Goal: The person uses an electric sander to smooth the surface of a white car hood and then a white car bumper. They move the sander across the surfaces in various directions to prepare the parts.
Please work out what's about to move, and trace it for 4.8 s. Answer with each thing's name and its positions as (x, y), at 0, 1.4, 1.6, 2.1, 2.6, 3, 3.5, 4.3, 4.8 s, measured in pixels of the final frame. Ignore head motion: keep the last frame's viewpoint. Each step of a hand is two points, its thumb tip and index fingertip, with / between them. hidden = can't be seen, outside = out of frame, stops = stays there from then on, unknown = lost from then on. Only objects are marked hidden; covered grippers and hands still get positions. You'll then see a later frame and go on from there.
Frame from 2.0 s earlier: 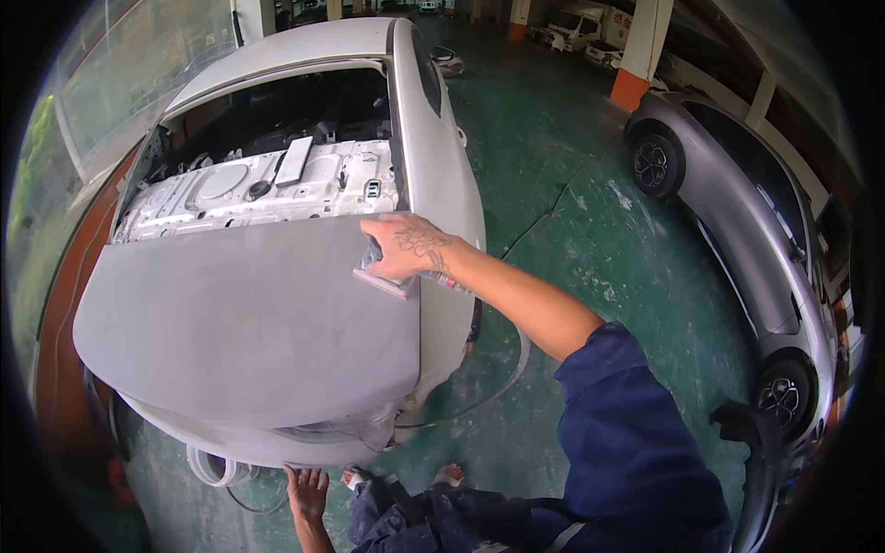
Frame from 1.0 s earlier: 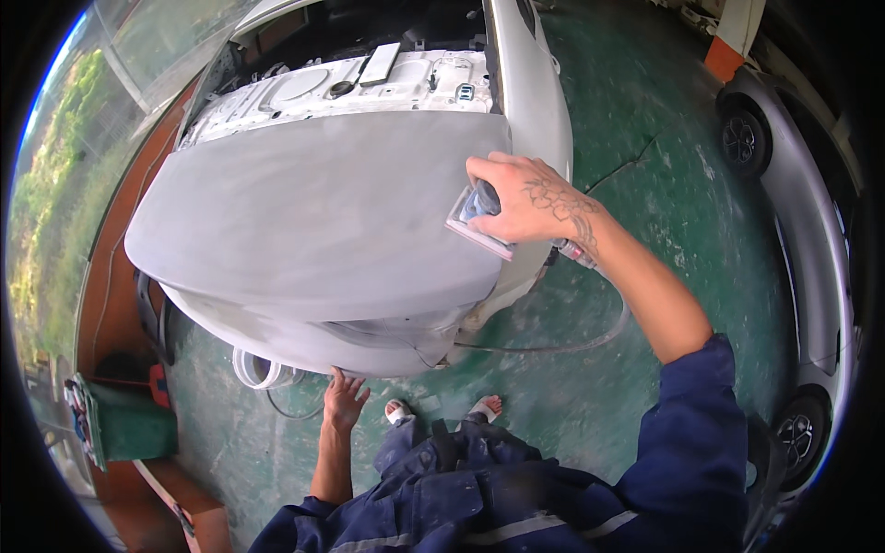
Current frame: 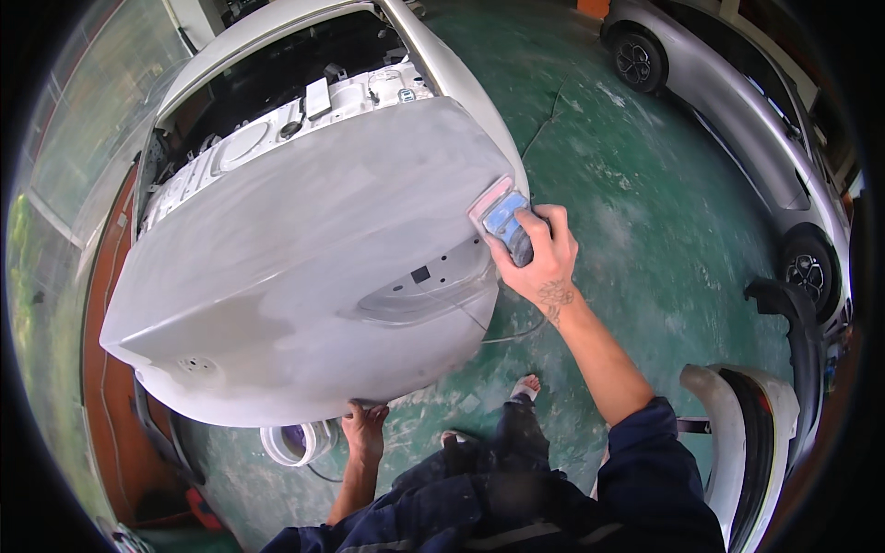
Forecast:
blue and pink handheld sander: (503, 218) (485, 315) (509, 276) (372, 330) (337, 334) (321, 333) (313, 314) (415, 238) (357, 245)
grey-white car trunk lid: (301, 276) (307, 285) (297, 286) (262, 300) (254, 308) (252, 308) (253, 308) (252, 317) (262, 325)
left hand: (347, 401)/(357, 393) (336, 401)/(348, 392) (342, 399)/(355, 391) (349, 399)/(369, 399) (349, 402)/(371, 401) (352, 398)/(374, 397) (351, 399)/(370, 400) (341, 406)/(360, 401) (324, 410)/(343, 405)
right hand: (492, 238)/(514, 212) (481, 334)/(500, 312) (505, 287)/(526, 267) (374, 364)/(375, 342) (358, 356)/(343, 354) (336, 352)/(328, 355) (331, 338)/(316, 337) (438, 263)/(415, 258) (377, 264)/(360, 269)

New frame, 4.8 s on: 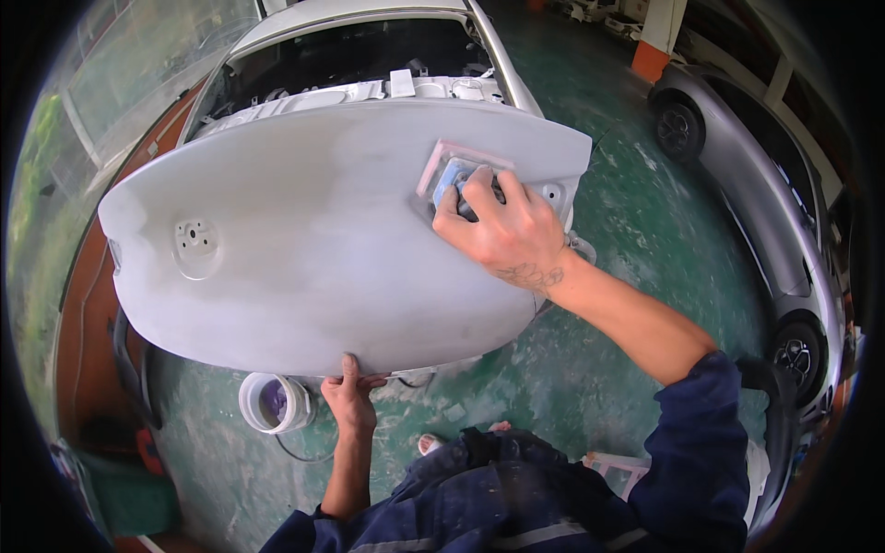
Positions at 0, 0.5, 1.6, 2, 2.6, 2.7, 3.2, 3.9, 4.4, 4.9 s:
blue and pink handheld sander: (463, 181) (601, 170) (553, 129) (437, 165) (536, 180) (515, 175) (562, 174) (487, 140) (499, 142) (521, 155)
grey-white car trunk lid: (339, 232) (346, 226) (346, 231) (333, 234) (344, 240) (341, 239) (332, 240) (314, 242) (306, 239) (312, 233)
left hand: (344, 355)/(362, 358) (333, 358)/(347, 352) (328, 364)/(331, 345) (338, 356)/(340, 342) (341, 353)/(346, 343) (341, 351)/(346, 343) (338, 342)/(356, 344) (336, 320)/(361, 326) (334, 320)/(360, 329) (325, 324)/(354, 362)
right hand: (473, 203)/(461, 201) (594, 197)/(603, 176) (561, 158)/(552, 149) (446, 193)/(442, 191) (547, 205)/(524, 204) (526, 198)/(502, 200) (566, 204)/(547, 197) (506, 174)/(479, 170) (508, 176)/(484, 170) (525, 187)/(515, 185)

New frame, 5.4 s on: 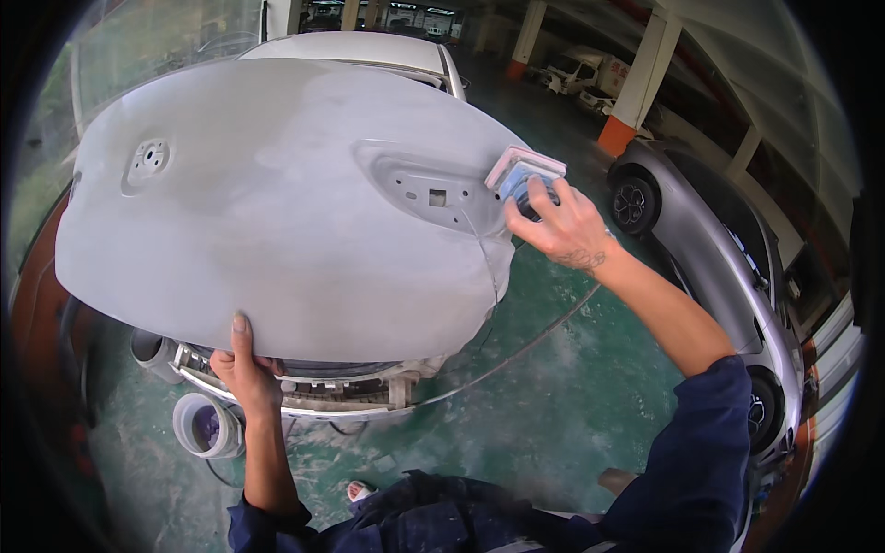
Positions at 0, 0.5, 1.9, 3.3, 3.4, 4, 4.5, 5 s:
blue and pink handheld sander: (527, 181) (496, 174) (479, 164) (515, 170) (505, 165) (486, 204) (370, 307) (397, 313)
grey-white car trunk lid: (283, 207) (285, 214) (288, 207) (294, 234) (296, 233) (284, 256) stops
left hand: (233, 318)/(257, 361) (231, 320)/(255, 366) (225, 315)/(249, 365) (239, 360)/(262, 355) (242, 358)/(266, 354) (275, 379)/(299, 384) (238, 378)/(247, 389) (235, 380)/(244, 389)
right hand: (532, 212)/(516, 204) (498, 207)/(483, 201) (483, 195)/(468, 190) (531, 202)/(516, 193) (522, 199)/(507, 188) (475, 233)/(490, 200) (366, 340)/(364, 316) (397, 325)/(407, 303)

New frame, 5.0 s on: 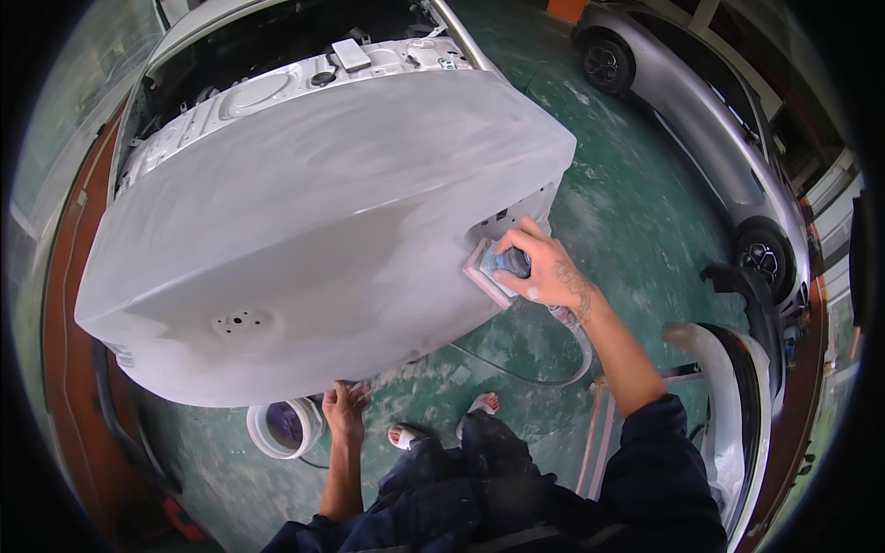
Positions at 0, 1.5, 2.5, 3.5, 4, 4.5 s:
blue and pink handheld sander: (499, 267) (516, 275) (389, 301) (340, 265) (261, 242) (461, 189)
grey-white car trunk lid: (325, 238) (332, 232) (319, 236) (316, 231) (315, 227) (307, 244)
left hand: (335, 381)/(345, 383) (271, 384)/(289, 379) (276, 384)/(297, 380) (274, 388)/(292, 393) (278, 380)/(295, 386) (286, 375)/(300, 380)
right hand: (502, 278)/(505, 255) (507, 274)/(529, 265) (377, 331)/(392, 308) (338, 299)/(341, 277) (246, 284)/(243, 258) (456, 192)/(461, 154)

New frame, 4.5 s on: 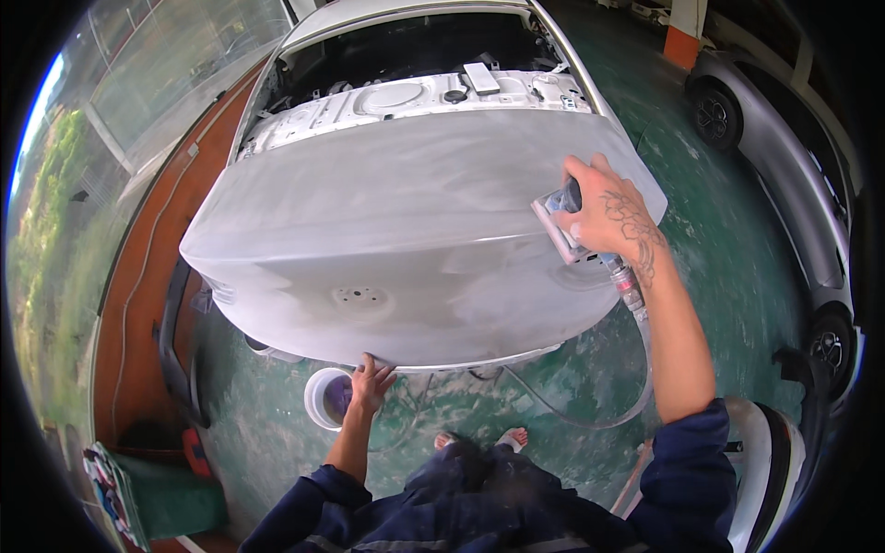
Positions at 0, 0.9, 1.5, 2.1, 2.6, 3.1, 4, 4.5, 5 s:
blue and pink handheld sander: (566, 216) (378, 257) (251, 240) (249, 233) (346, 236) (252, 260) (421, 267) (296, 266) (241, 241)
grey-white car trunk lid: (415, 242) (379, 243) (362, 240) (344, 240) (329, 243) (346, 242) (354, 244) (301, 253) (286, 253)
left hand: (363, 352)/(374, 361) (322, 350)/(332, 352) (317, 352)/(326, 350) (313, 350)/(322, 346) (305, 352)/(315, 347) (304, 350)/(314, 347) (304, 353)/(313, 349) (309, 355)/(323, 352) (332, 350)/(345, 353)
right hand: (561, 218)/(569, 186) (367, 282)/(360, 266) (251, 266)/(240, 258) (251, 258)/(241, 251) (346, 264)/(330, 247) (248, 285)/(240, 281) (428, 295)/(412, 282) (302, 291)/(285, 285) (255, 271)/(235, 258)

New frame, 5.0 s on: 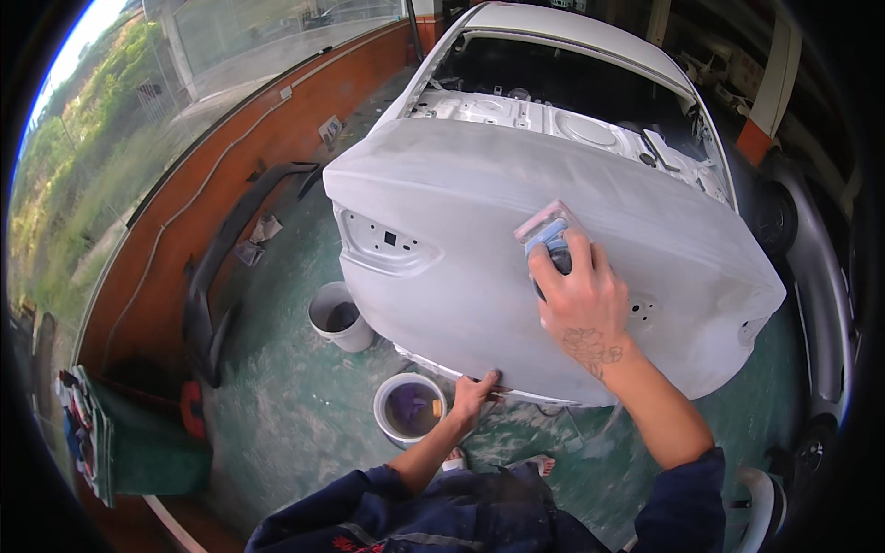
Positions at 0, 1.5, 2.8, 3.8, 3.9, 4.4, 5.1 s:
blue and pink handheld sander: (552, 241) (589, 281) (462, 266) (377, 214) (360, 216) (364, 214) (365, 206)
grey-white car trunk lid: (539, 263) (510, 248) (513, 244) (467, 221) stops
left hand: (495, 369)/(498, 374) (422, 286)/(406, 252) (452, 340)/(424, 309) (407, 347)/(418, 332) (407, 349)/(419, 337) (411, 348)/(417, 339) (415, 351)/(418, 344)
right hand: (551, 280)/(546, 260) (591, 283)/(593, 260) (464, 276)/(470, 249) (372, 221)/(386, 204) (355, 223)/(369, 203) (363, 219)/(375, 196) (367, 207)/(378, 185)

